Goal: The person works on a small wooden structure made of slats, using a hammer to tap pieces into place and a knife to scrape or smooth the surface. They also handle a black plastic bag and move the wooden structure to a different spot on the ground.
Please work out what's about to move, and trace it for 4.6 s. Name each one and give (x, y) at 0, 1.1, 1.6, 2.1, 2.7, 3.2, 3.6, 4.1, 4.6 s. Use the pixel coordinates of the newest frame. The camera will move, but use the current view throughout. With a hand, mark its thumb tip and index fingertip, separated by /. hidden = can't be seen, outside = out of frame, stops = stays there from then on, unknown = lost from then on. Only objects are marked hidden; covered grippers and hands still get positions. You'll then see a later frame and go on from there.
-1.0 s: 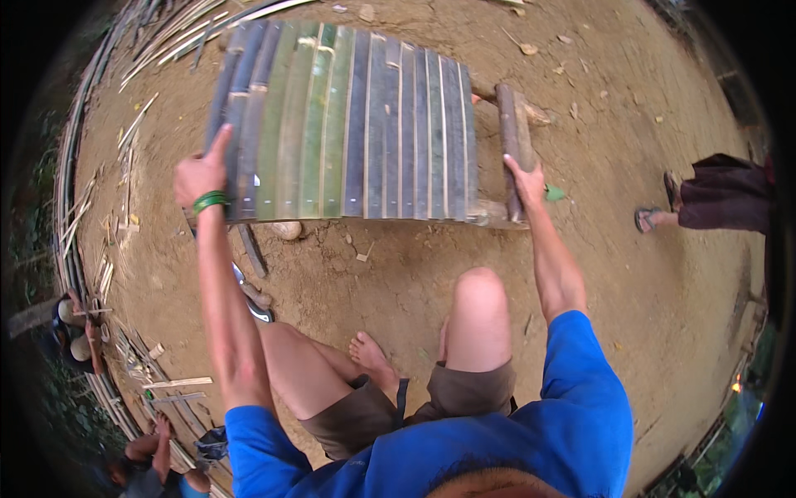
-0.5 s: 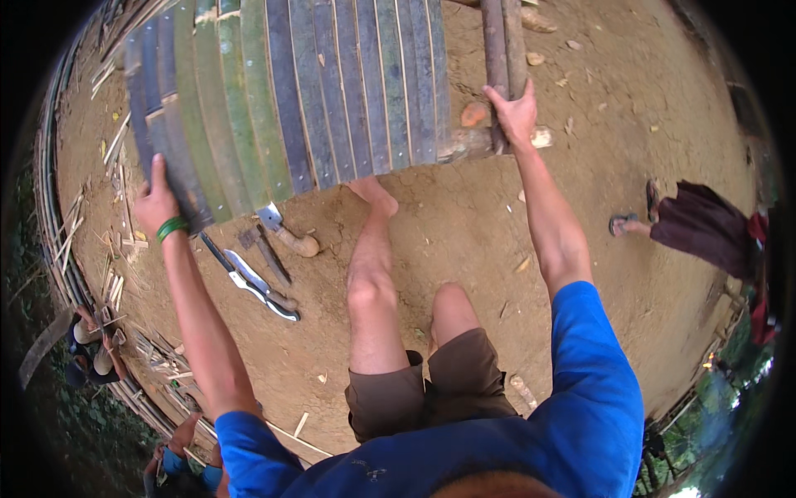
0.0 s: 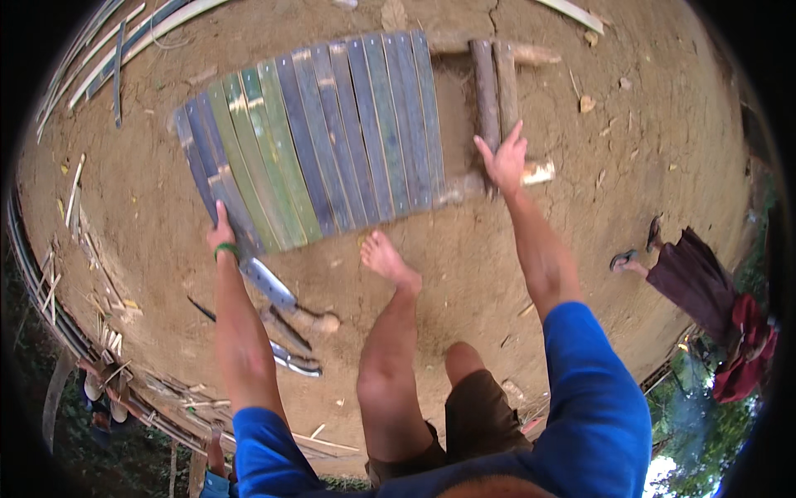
green and blue bamboo slat panel with log frame and crossbars: (338, 137) (357, 148) stops
left hand: (220, 195)/(217, 219) (512, 415)/(493, 416) unknown
right hand: (477, 137)/(522, 119) (697, 246)/(696, 252) (737, 240)/(734, 239) (740, 193)/(736, 193) unknown

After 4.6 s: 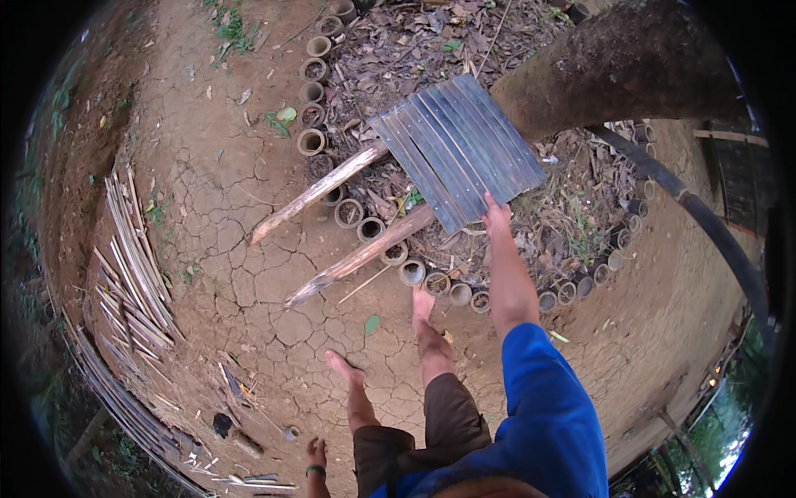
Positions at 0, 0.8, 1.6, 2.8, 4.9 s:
weathered gray slat panel with two long pointed legs: (453, 154) (330, 173) (126, 454) outside outside
left hand: (324, 435)/(318, 432) (321, 262)/(302, 239) outside outside outside
right hand: (487, 188)/(494, 195) (284, 315)/(288, 284) (85, 467)/(71, 446) (199, 417)/(201, 408) outside

